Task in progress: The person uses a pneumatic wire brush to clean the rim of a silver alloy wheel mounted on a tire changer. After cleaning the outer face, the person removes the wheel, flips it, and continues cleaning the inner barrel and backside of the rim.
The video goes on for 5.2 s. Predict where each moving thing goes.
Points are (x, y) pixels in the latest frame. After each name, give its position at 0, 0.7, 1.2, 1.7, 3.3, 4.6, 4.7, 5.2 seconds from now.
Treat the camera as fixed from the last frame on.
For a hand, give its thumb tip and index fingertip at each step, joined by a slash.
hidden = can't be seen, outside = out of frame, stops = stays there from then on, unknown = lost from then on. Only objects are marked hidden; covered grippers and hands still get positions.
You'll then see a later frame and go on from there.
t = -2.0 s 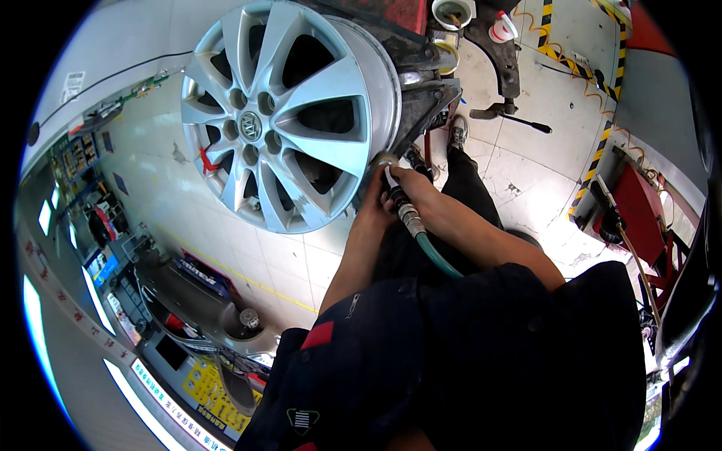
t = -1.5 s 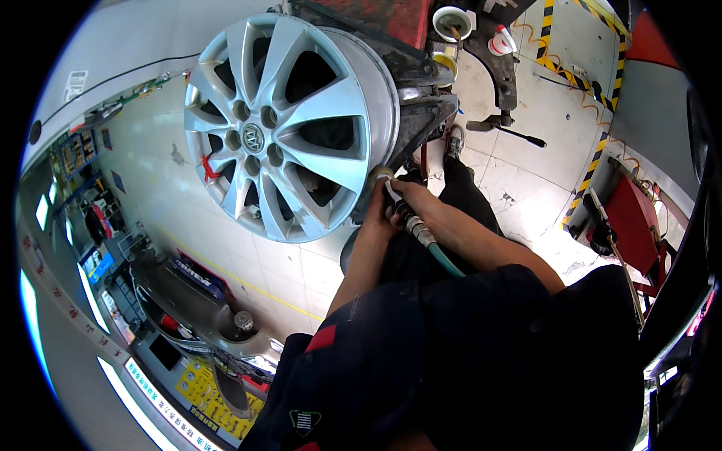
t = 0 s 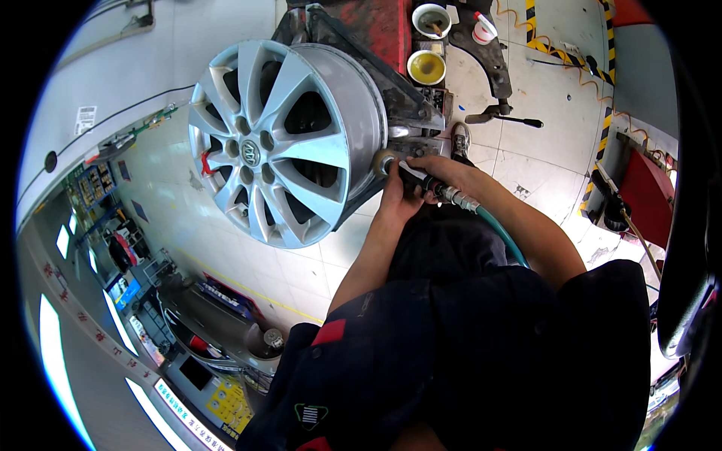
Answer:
pneumatic wire brush with air hose: (413, 177) (386, 209) (400, 201) (374, 217) (336, 255) hidden hidden hidden
left hand: (394, 160)/(414, 161) (368, 195)/(386, 198) (379, 184)/(399, 185) (356, 203)/(371, 203) (318, 251)/(335, 245) (343, 271)/(348, 269) (343, 271)/(348, 270) (357, 256)/(359, 259)
right hand: (408, 160)/(409, 173) (378, 194)/(380, 208) (390, 185)/(392, 200) (366, 202)/(369, 218) (331, 266)/(339, 268) (333, 255)/(341, 252) (326, 252)/(334, 249) (357, 248)/(366, 248)

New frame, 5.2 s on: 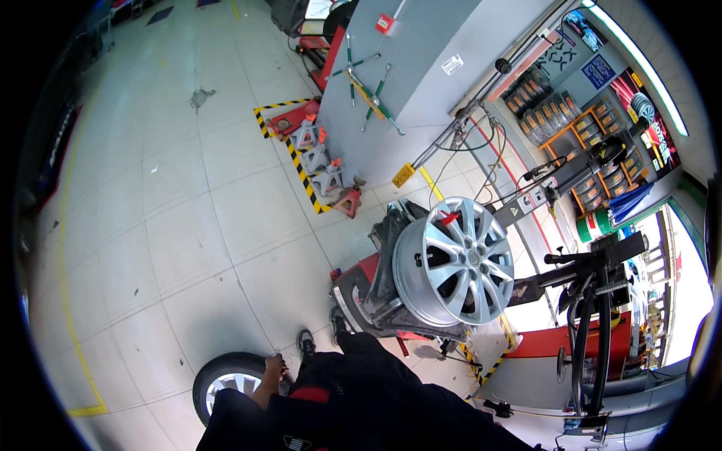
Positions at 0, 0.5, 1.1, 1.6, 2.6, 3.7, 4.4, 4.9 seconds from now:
silver alloy wheel rim: (455, 260) (455, 260) (455, 260) (456, 262) (476, 277) (434, 354) (456, 403) (467, 416)
pneumatic wire brush with air hose: hidden hidden hidden (460, 384) (508, 334) hidden hidden hidden
left hand: (279, 354)/(280, 358) (408, 214)/(406, 210) (477, 200)/(489, 210) (473, 219)/(468, 222) (497, 227)/(488, 236) (437, 431)/(452, 426) outside outside
right hand: (397, 349)/(393, 355) (416, 367)/(411, 374) (433, 383)/(428, 390) (456, 383)/(452, 389) (498, 334)/(494, 341) (488, 434)/(475, 427) outside outside

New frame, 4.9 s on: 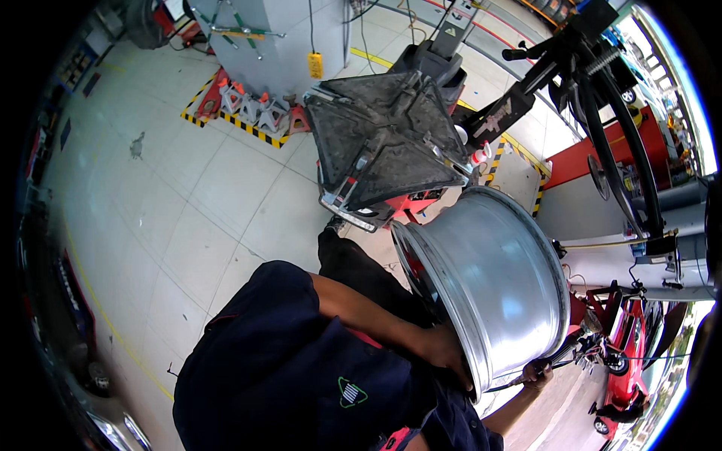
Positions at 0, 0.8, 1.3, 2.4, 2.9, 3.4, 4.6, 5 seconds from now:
silver alloy wheel rim: (487, 288) (427, 334) (400, 336) (434, 302) (448, 312) (450, 363) (461, 406) (455, 399)
pneumatic wire brush with air hose: hidden (474, 422) (436, 401) (496, 336) (500, 349) (468, 413) (436, 433) (423, 421)
left hand: (462, 389)/(478, 369) (374, 320)/(402, 322) (366, 301)/(389, 309) (399, 302)/(415, 295) (419, 305)/(437, 298) (450, 339)/(454, 344) (470, 394)/(467, 397) (467, 386)/(464, 387)
right hand: (550, 355)/(545, 354) (443, 424)/(453, 412) (403, 405)/(406, 414) (472, 355)/(477, 355) (482, 362)/(484, 363) (451, 412)/(448, 416) (436, 426)/(433, 428) (431, 414)/(427, 414)

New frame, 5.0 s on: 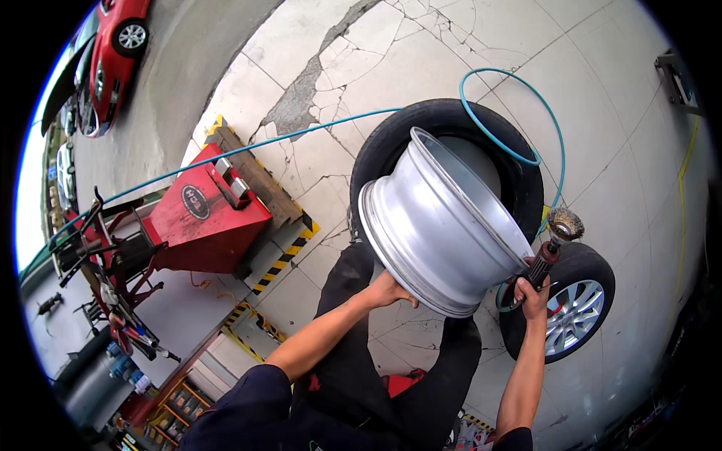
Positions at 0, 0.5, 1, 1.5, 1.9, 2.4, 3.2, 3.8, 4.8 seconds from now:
silver alloy wheel rim: (442, 223) (486, 243) (425, 234) (438, 221) (444, 220) stops
pneumatic wire brush with air hose: (544, 257) (482, 286) (521, 326) (493, 339) (408, 318) (394, 306) (400, 304) (406, 309) (413, 309)
left hand: (418, 303)/(422, 283) (434, 296)/(459, 266) (369, 301)/(383, 290) (389, 297)/(408, 287) (396, 325)/(395, 319) (402, 286)/(404, 297) (402, 285)/(403, 298) (410, 292)/(408, 302) (418, 295)/(419, 303)
right hand: (521, 280)/(525, 262) (480, 310)/(491, 290) (504, 337)/(507, 331) (506, 347)/(482, 349) (417, 310)/(405, 319) (406, 293)/(390, 297) (413, 299)/(400, 299) (415, 303)/(403, 306) (416, 307)/(406, 309)

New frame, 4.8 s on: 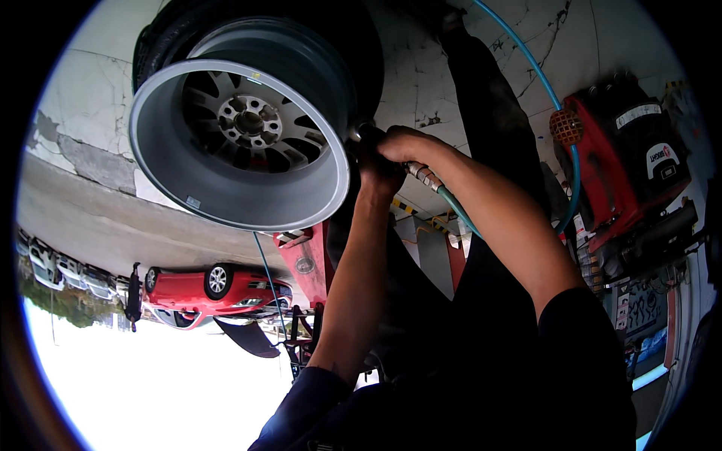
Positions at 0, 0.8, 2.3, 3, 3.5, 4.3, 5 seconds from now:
pneumatic wire brush with air hose: (386, 147) (377, 165) (361, 183) (377, 160) (381, 151) (383, 142) (386, 119)
left hand: (367, 135)/(385, 131) (362, 151)/(377, 148) (343, 175)/(357, 168) (360, 143)/(381, 142) (368, 152)/(385, 148) (347, 129)/(312, 108) (366, 177)/(348, 143)
right hand: (375, 151)/(385, 156) (365, 164)/(368, 163) (338, 181)/(337, 172) (364, 156)/(362, 156) (366, 148)/(363, 143) (364, 139)/(364, 140) (372, 128)/(384, 137)

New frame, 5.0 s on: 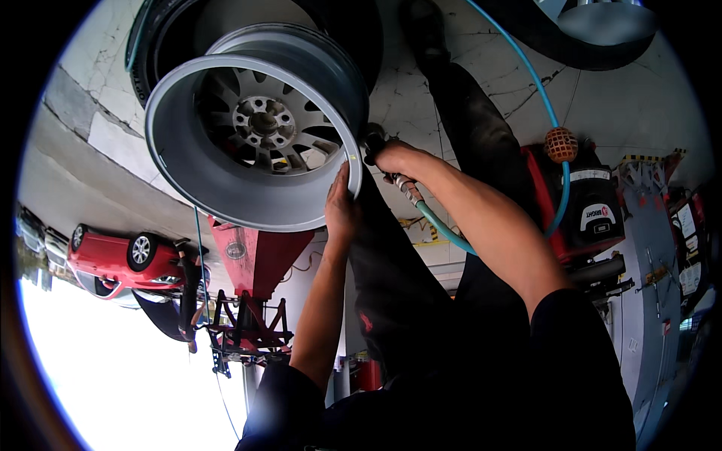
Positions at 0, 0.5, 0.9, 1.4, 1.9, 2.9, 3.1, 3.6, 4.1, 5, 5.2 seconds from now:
silver alloy wheel rim: (258, 130) (258, 134) (256, 127) (285, 155) (290, 137) (268, 130) (271, 136) (262, 143) (272, 136) stops
pneumatic wire brush with air hose: (384, 156) (377, 174) (370, 175) (358, 183) (350, 190) (357, 187) (362, 183) (363, 183) (365, 178) (366, 180) (376, 170)
left hand: (352, 199)/(345, 166) (355, 206)/(338, 176) (316, 212)/(314, 187) (283, 153)/(279, 128) (286, 49)/(269, 56) (281, 55)/(258, 37) (280, 58)/(259, 36) (262, 51)/(240, 42) (263, 28)/(252, 34) (290, 45)/(261, 51) (288, 55)/(256, 66)
right hand: (370, 160)/(377, 169) (361, 177)/(369, 179) (354, 181)/(360, 187) (345, 176)/(349, 184) (338, 176)/(340, 187) (350, 194)/(351, 193) (352, 191)/(358, 193) (353, 193)/(362, 192) (359, 190)/(366, 189) (358, 191)/(369, 192) (367, 182)/(378, 187)

